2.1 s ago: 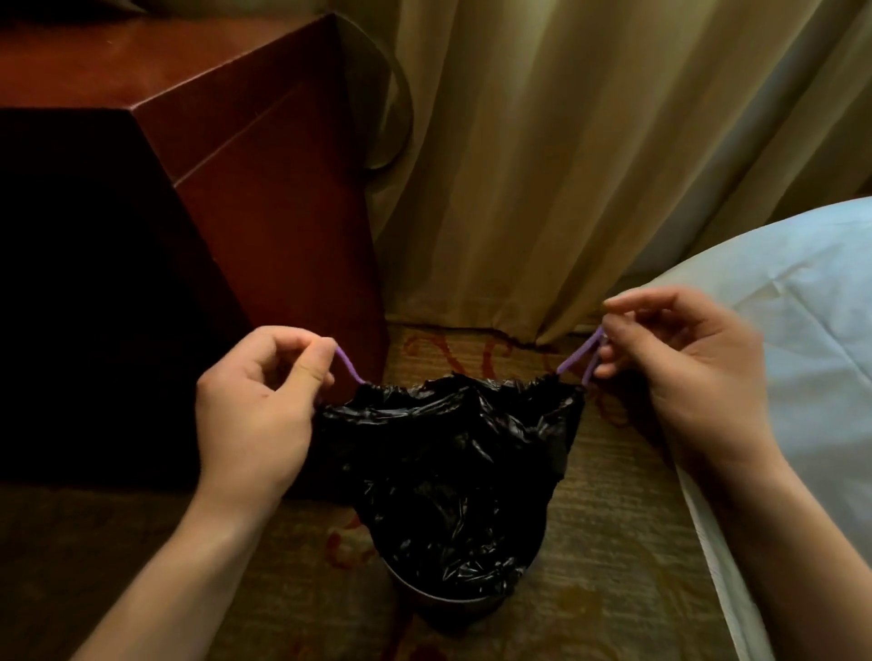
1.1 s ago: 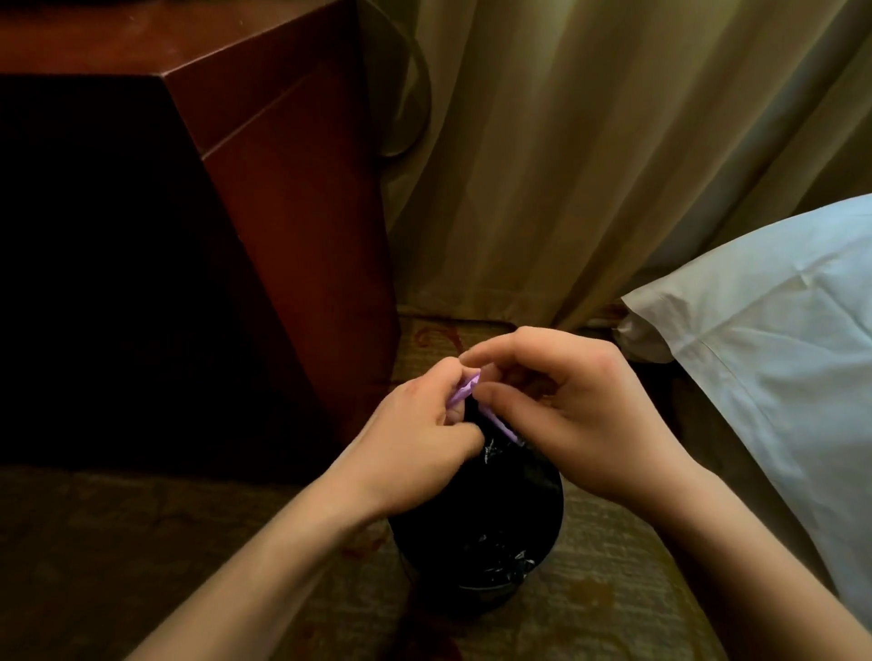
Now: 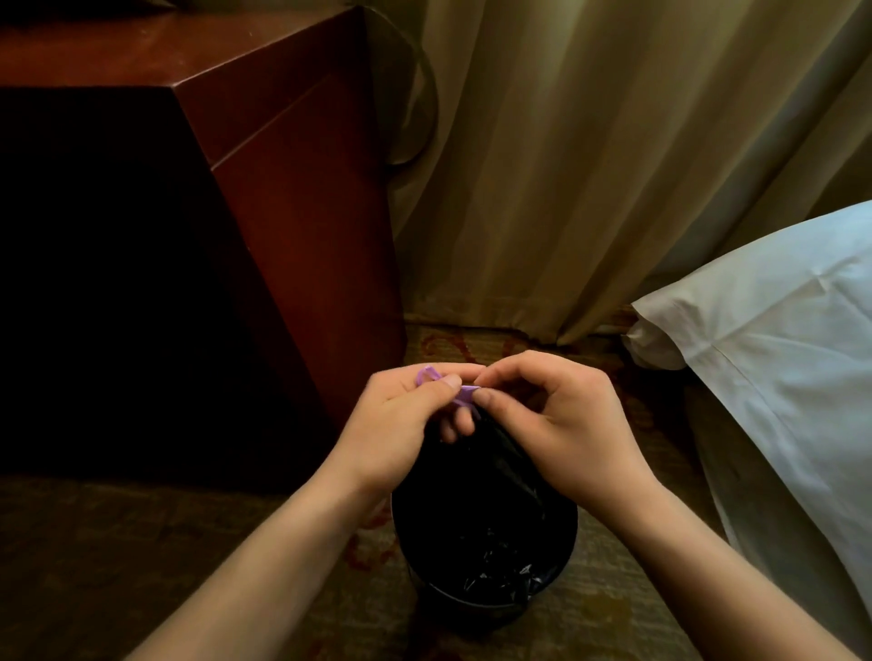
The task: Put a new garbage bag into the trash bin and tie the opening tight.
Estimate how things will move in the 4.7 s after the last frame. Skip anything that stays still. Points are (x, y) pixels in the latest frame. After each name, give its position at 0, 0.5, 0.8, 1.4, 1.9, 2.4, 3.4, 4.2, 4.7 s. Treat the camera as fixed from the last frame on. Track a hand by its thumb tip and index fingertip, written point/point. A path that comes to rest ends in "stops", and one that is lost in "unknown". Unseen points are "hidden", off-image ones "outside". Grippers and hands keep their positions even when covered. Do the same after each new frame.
black garbage bag with purple drawstring: (484, 502) (483, 495) (495, 502) (489, 484) (484, 498) (482, 508) (486, 499) (631, 262) hidden
left hand: (453, 375)/(489, 370) (462, 409)/(468, 404) (476, 399)/(478, 393) (443, 394)/(437, 390) (386, 482)/(377, 490) (452, 478)/(439, 468) (479, 478)/(441, 396) (584, 48)/(589, 132) unknown
right hand: (478, 392)/(475, 382) (485, 406)/(480, 396) (483, 378)/(449, 386) (505, 378)/(509, 365) (579, 425)/(587, 417) (480, 472)/(480, 411) (487, 424)/(485, 420) (644, 116)/(672, 114) unknown

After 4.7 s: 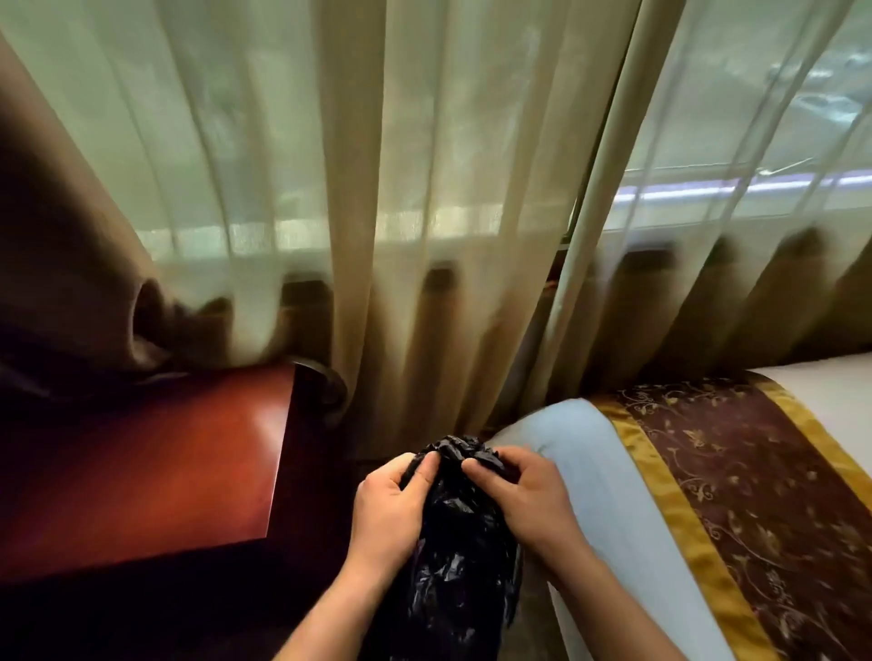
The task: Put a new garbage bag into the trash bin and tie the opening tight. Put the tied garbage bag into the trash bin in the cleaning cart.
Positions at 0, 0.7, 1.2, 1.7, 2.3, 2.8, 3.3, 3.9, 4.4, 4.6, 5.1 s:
black garbage bag with purple drawstring: (452, 559) (588, 592) outside hidden hidden hidden hidden hidden hidden hidden hidden
left hand: (436, 451)/(441, 474) (617, 432)/(587, 467) outside unknown
right hand: (463, 464)/(471, 477) (655, 460)/(669, 467) outside unknown

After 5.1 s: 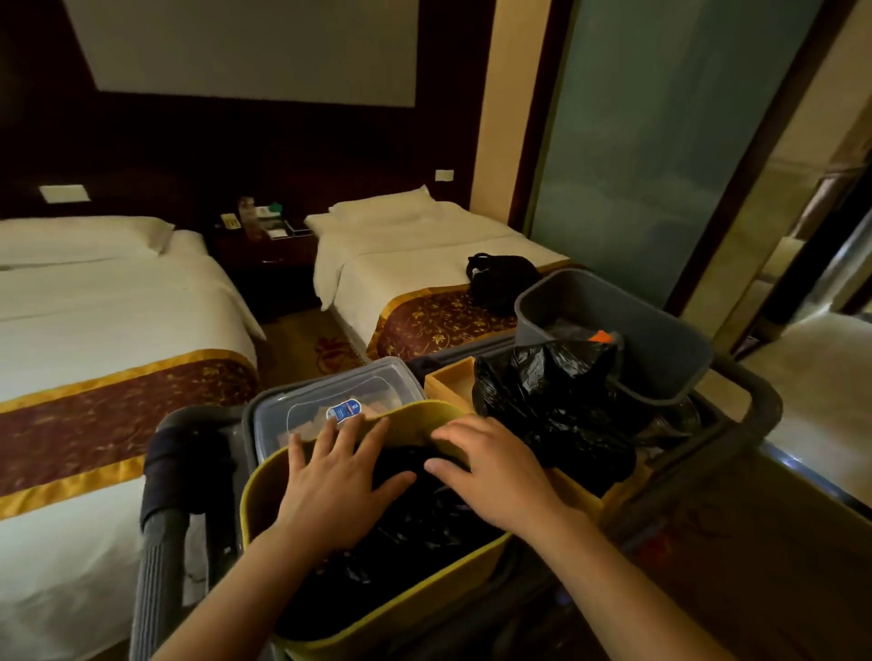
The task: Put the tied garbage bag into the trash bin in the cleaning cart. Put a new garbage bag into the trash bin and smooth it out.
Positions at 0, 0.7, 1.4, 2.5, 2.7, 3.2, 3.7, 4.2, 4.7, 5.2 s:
black garbage bag: (556, 406) (551, 422) (455, 381) outside hidden hidden hidden hidden hidden outside
left hand: (411, 469)/(385, 407) (414, 457)/(380, 406) (420, 462)/(362, 345) unknown
right hand: (426, 453)/(428, 422) (536, 401)/(544, 374) (471, 301)/(464, 297) outside outside outside unknown

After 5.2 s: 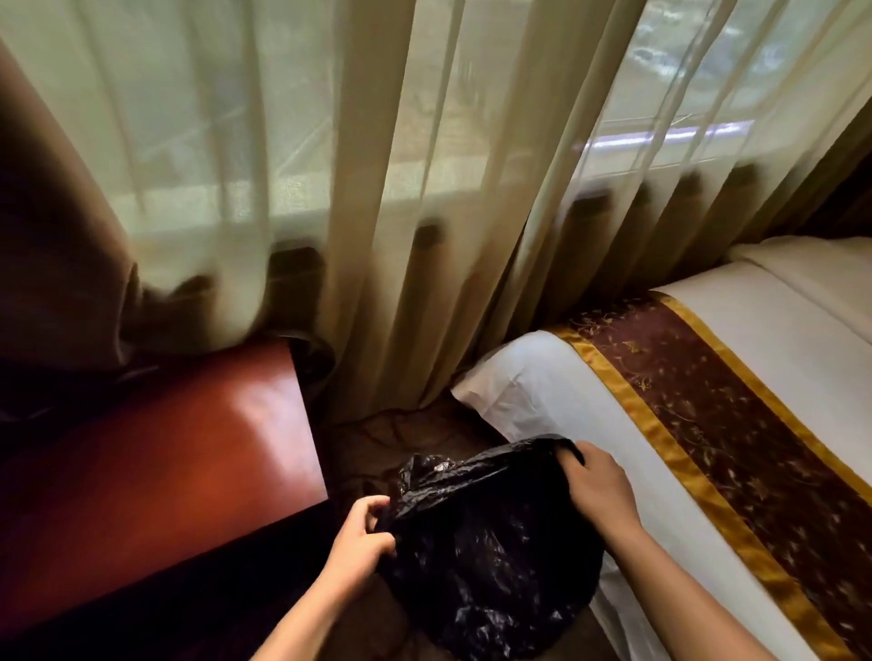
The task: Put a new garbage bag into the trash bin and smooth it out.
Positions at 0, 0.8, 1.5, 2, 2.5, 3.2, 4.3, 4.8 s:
black garbage bag: (490, 545) (464, 478) (442, 514) (430, 532) (432, 532) stops
left hand: (396, 554)/(393, 508) (382, 494)/(370, 472) (385, 519)/(371, 505) (386, 541)/(372, 527) (376, 534)/(364, 520) (378, 531)/(368, 507) (419, 554)/(414, 548) (438, 563)/(406, 534)
right hand: (557, 440)/(559, 467) (474, 428)/(482, 415) (454, 484)/(458, 472) (446, 508)/(448, 494) (446, 500)/(453, 467) (424, 568)/(409, 539) (440, 545)/(441, 546) (434, 550)/(438, 556)

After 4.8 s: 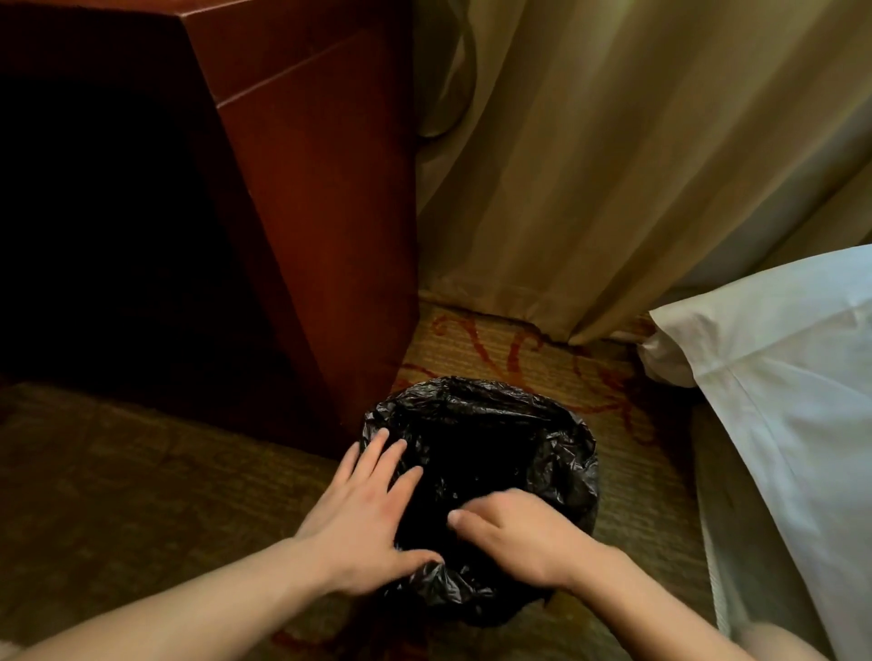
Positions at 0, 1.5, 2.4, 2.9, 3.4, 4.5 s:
black garbage bag: (480, 484) (477, 510) (499, 522) (495, 508) (492, 498) (491, 496)
left hand: (441, 551)/(422, 455) (435, 561)/(447, 438) (465, 490)/(428, 420) (459, 482)/(422, 420) (455, 480)/(423, 423) (457, 481)/(424, 429)
right hand: (446, 515)/(452, 540) (498, 407)/(504, 404) (558, 601)/(549, 468) (588, 549)/(568, 532) (585, 539)/(575, 521) (568, 503)/(571, 499)

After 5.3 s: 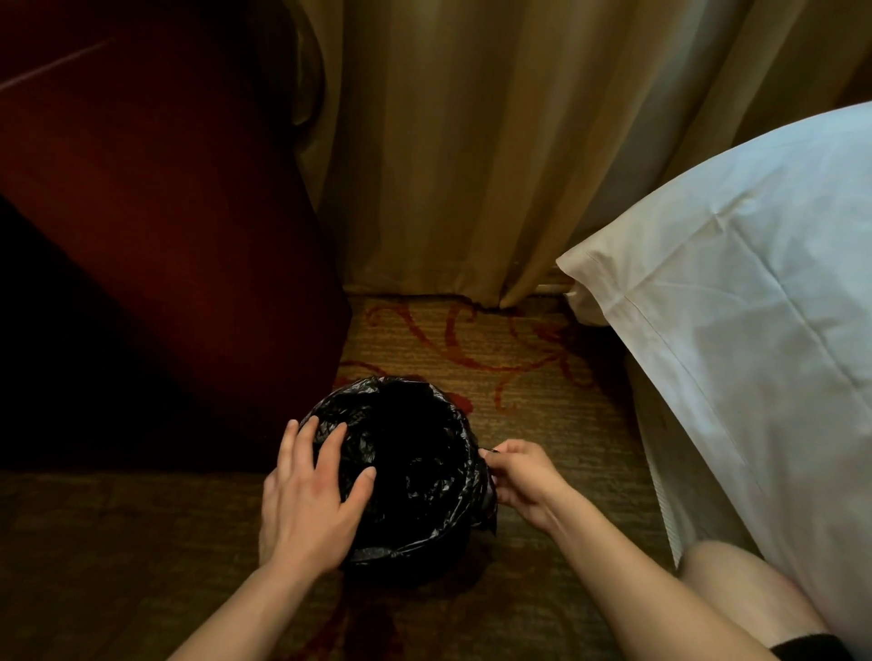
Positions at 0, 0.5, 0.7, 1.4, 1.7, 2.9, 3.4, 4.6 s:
black garbage bag: (405, 474) (405, 473) (404, 476) (405, 472) (402, 472) (415, 500) stops
left hand: (367, 465)/(338, 420) (370, 465)/(341, 424) (368, 467)/(340, 424) (367, 466)/(341, 427) (366, 464)/(341, 425) (347, 424)/(324, 361) unknown
right hand: (480, 459)/(489, 458) (476, 447)/(478, 460) (473, 448)/(472, 478) (478, 477)/(472, 467) (490, 459)/(484, 450) (375, 377)/(395, 321) unknown

